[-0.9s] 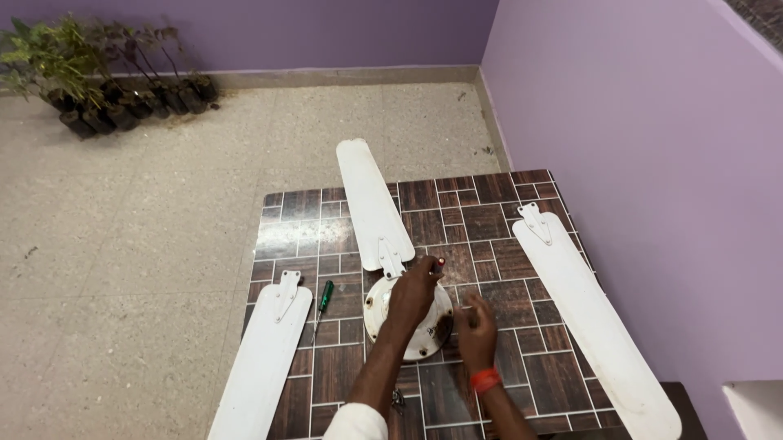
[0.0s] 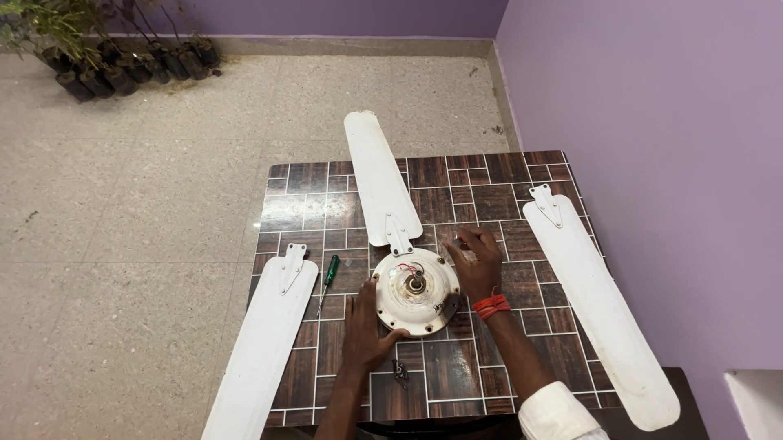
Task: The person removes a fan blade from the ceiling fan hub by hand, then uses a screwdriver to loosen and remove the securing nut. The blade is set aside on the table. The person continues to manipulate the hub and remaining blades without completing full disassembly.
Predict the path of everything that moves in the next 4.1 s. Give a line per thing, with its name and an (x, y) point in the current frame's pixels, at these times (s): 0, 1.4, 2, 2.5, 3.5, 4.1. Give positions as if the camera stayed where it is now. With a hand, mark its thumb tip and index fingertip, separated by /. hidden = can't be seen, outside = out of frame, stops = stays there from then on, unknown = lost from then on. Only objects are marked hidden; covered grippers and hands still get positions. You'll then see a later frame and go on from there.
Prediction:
red-handled screwdriver: (460, 246) (456, 228) (470, 235) (466, 235) (475, 244) (451, 246)
left hand: (410, 332)/(371, 282) (418, 345)/(374, 279) (420, 343)/(376, 278) stops
right hand: (448, 245)/(455, 230) (447, 233)/(450, 216) (457, 236)/(465, 225) (454, 238)/(464, 218) (464, 240)/(468, 232) (445, 254)/(451, 234)

